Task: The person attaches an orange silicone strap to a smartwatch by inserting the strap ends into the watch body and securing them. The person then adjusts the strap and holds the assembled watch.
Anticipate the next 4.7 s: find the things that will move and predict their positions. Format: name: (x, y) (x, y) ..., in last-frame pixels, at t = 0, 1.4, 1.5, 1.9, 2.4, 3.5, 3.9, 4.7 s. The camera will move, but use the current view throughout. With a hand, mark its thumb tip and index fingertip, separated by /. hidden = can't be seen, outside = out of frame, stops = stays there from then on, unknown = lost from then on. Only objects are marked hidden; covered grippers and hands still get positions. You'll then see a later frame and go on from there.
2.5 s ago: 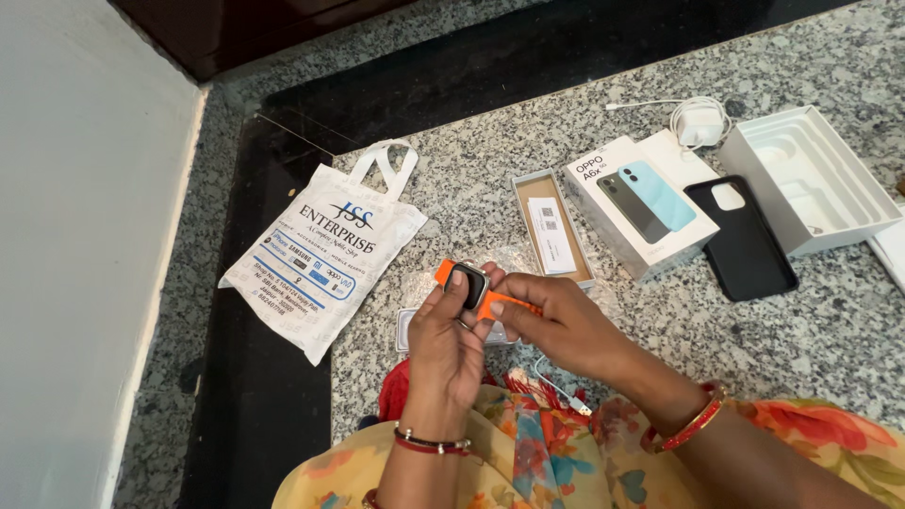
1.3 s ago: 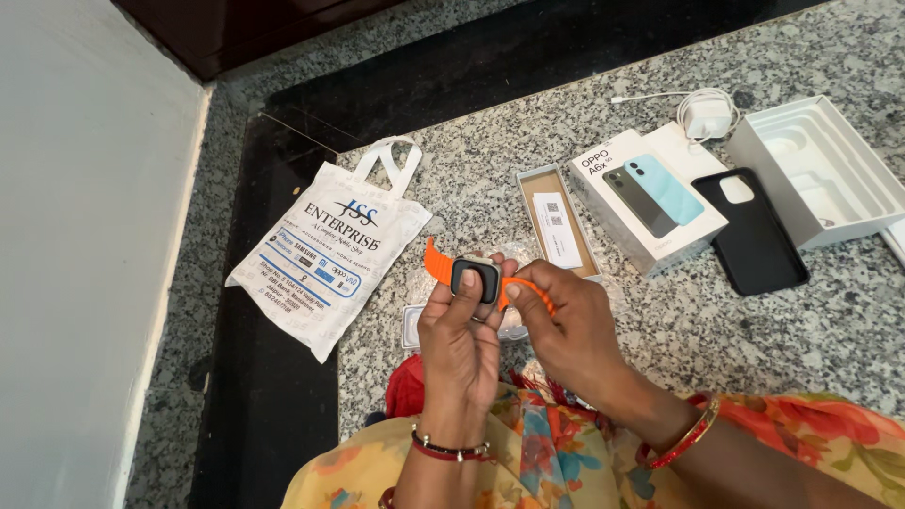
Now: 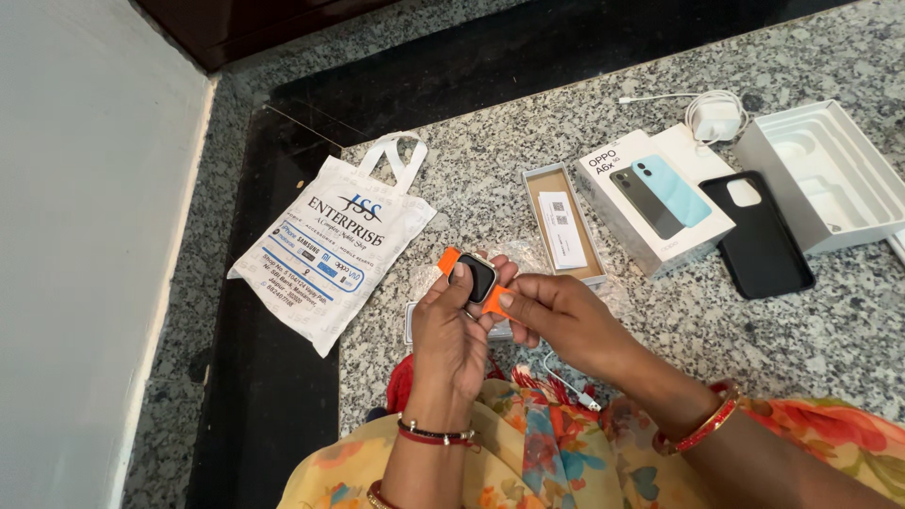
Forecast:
smartwatch with orange perforated strap: (474, 279) (458, 304) (466, 304) (471, 301) (484, 285) (483, 294) (481, 305) (480, 305)
orange strap half with buckle: (502, 303) (502, 316) (506, 320) (508, 317) (509, 307) (522, 321) (516, 331) (506, 336)
left hand: (459, 265)/(480, 262) (447, 288)/(464, 281) (455, 287)/(473, 281) (459, 286)/(473, 284) (470, 271)/(488, 264) (486, 282)/(493, 273) (481, 289)/(488, 284) (474, 287)/(485, 286)
right hand: (507, 301)/(509, 327) (489, 322)/(484, 330) (496, 327)/(486, 327) (502, 327)/(503, 330) (511, 307)/(501, 322) (508, 323)/(505, 328) (504, 337)/(502, 344) (500, 343)/(518, 359)

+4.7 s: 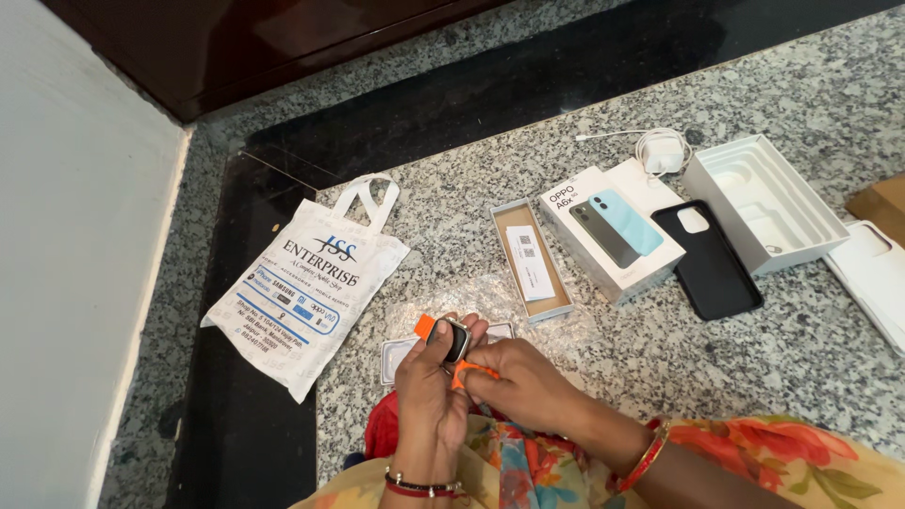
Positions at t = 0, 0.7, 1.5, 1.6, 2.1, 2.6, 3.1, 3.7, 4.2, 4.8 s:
smartwatch with orange perforated strap: (450, 341) (437, 323) (442, 324) (442, 324) (443, 326) (443, 327) (443, 328) (443, 318) (437, 323) (444, 333)
orange strap half with buckle: (475, 370) (486, 324) (496, 319) (496, 321) (491, 329) (488, 335) (486, 344) (490, 325) (475, 329) (474, 338)
left hand: (443, 323)/(454, 322) (412, 310)/(435, 303) (410, 309)/(438, 304) (412, 309)/(438, 302) (415, 312)/(442, 304) (416, 314)/(442, 305) (413, 316)/(443, 307) (411, 306)/(442, 283) (404, 305)/(432, 290) (429, 302)/(440, 342)
right hand: (469, 378)/(488, 393) (485, 325)/(488, 349) (479, 322)/(486, 323) (478, 323)/(487, 325) (476, 331)/(481, 319) (473, 337)/(476, 328) (471, 346)/(473, 334) (476, 328)/(466, 330) (481, 326)/(479, 341) (482, 325)/(486, 356)

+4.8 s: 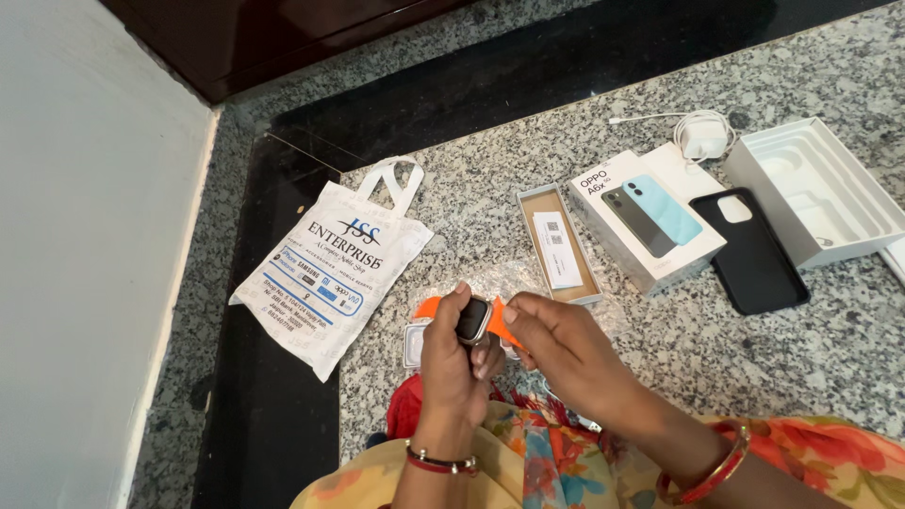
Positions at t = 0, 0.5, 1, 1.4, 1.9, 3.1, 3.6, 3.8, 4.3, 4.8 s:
orange strap half with buckle: (503, 325) (498, 336) (495, 338) (494, 341) (495, 345) (497, 349) (508, 341) (510, 330) (516, 338) (503, 344)
right hand: (513, 313)/(516, 344) (503, 326)/(496, 357) (501, 330)/(499, 364) (503, 332)/(501, 365) (502, 337)/(517, 365) (500, 342)/(523, 368) (509, 326)/(523, 352) (513, 317)/(522, 344) (510, 318)/(509, 344) (501, 325)/(509, 354)

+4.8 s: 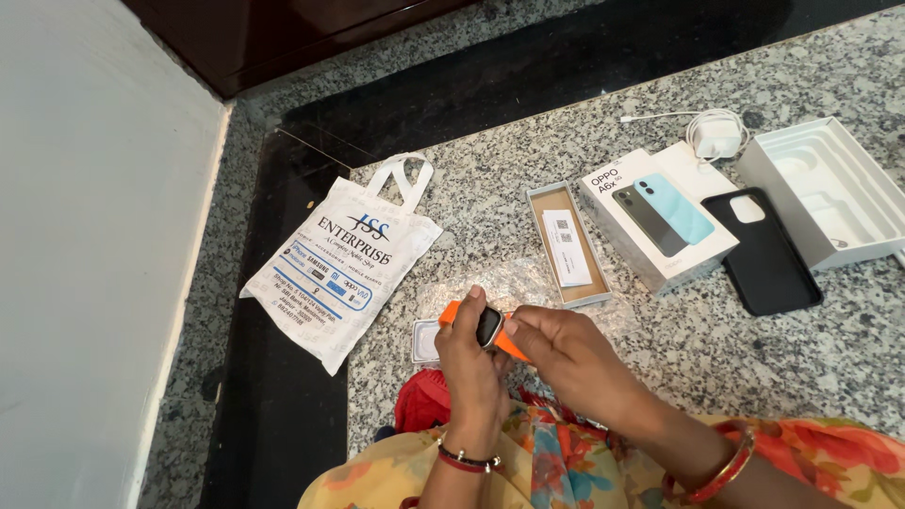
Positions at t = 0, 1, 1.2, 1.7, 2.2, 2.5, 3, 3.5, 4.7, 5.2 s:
smartwatch with orange perforated strap: (485, 327) (480, 328) (467, 320) (473, 319) (468, 332) (469, 334) (469, 334) (479, 330) (491, 334) (478, 317)
orange strap half with buckle: (512, 345) (503, 351) (517, 336) (524, 300) (554, 318) (555, 333) (557, 339) (551, 356) (529, 341) (517, 341)
left hand: (472, 291)/(482, 322) (460, 289)/(477, 334) (438, 289)/(462, 328) (439, 301)/(494, 338) (477, 308)/(493, 346) (471, 309)/(492, 346) (471, 309)/(492, 344) (491, 302)/(495, 321) (463, 291)/(487, 323) (503, 296)/(502, 315)
right hand: (510, 325)/(517, 355) (503, 338)/(509, 368) (522, 311)/(507, 339) (516, 329)/(504, 352) (515, 340)/(496, 347) (522, 360)/(511, 354) (515, 358)/(509, 364) (536, 336)/(555, 361) (522, 313)/(543, 350) (514, 323)/(516, 344)

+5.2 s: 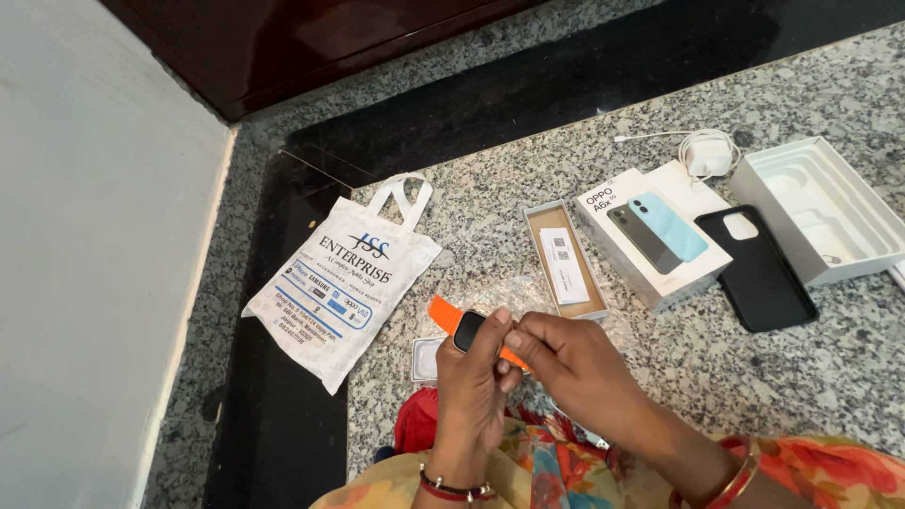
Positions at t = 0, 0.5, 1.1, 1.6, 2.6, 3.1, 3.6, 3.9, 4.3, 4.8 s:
smartwatch with orange perforated strap: (477, 335) (489, 344) (458, 354) (469, 354) (465, 347) (467, 343) (455, 356) (465, 357) stops
orange strap half with buckle: (515, 358) (531, 350) (533, 349) (530, 341) (513, 355) (509, 362) (493, 371) (493, 378) (493, 383) (500, 387)
left hand: (500, 314)/(500, 333) (516, 325)/(515, 349) (439, 316)/(469, 351) (450, 311)/(479, 343) (462, 315)/(479, 357) (410, 317)/(474, 315) (407, 311)/(445, 329) (425, 314)/(461, 332) (418, 321)/(459, 337) (422, 326)/(461, 338)
right hand: (511, 340)/(513, 361) (547, 314)/(545, 343) (531, 331)/(527, 353) (517, 342)/(521, 356) (505, 351)/(511, 366) (505, 354)/(514, 373) (496, 367)/(504, 386) (496, 374)/(515, 389) (497, 379)/(521, 392) (493, 387)/(509, 396)

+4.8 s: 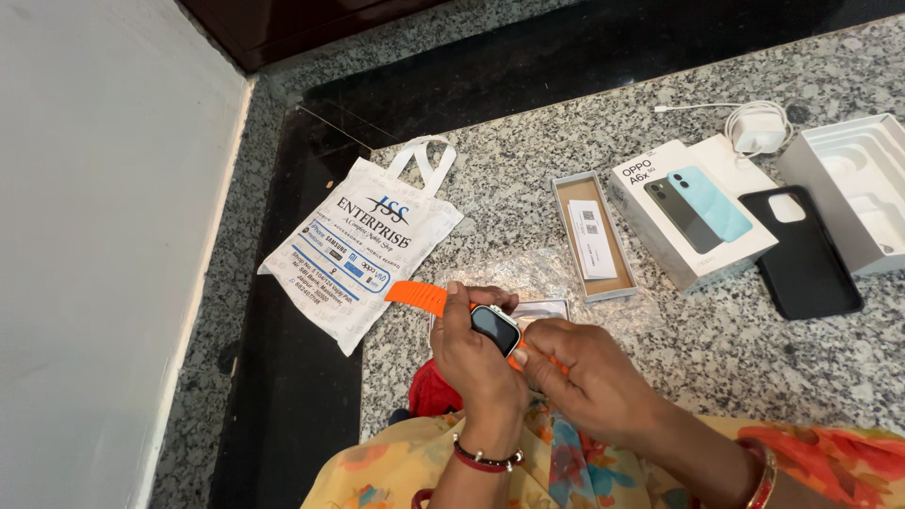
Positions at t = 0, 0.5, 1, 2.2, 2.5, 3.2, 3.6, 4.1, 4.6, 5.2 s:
smartwatch with orange perforated strap: (493, 329) (485, 325) (489, 326) (487, 315) (506, 289) (498, 273) (511, 272) (495, 269) (497, 276) (496, 276)
orange strap half with buckle: (526, 355) (516, 352) (525, 343) (523, 338) (556, 303) (565, 260) (577, 258) (566, 257) (568, 269) (572, 268)
left hand: (447, 288)/(487, 303) (437, 291)/(475, 297) (445, 293)/(480, 296) (440, 283)/(479, 285) (446, 264)/(493, 248) (476, 276)/(476, 234) (487, 276)/(486, 234) (470, 271)/(469, 231) (470, 275)/(475, 235) (467, 272)/(475, 235)
right hand: (520, 354)/(534, 364) (520, 344)/(527, 361) (533, 333)/(517, 347) (526, 329)/(527, 352) (558, 291)/(558, 315) (597, 265)/(591, 239) (622, 244)/(602, 236) (590, 282)/(582, 232) (567, 292)/(568, 248) (574, 286)/(596, 247)

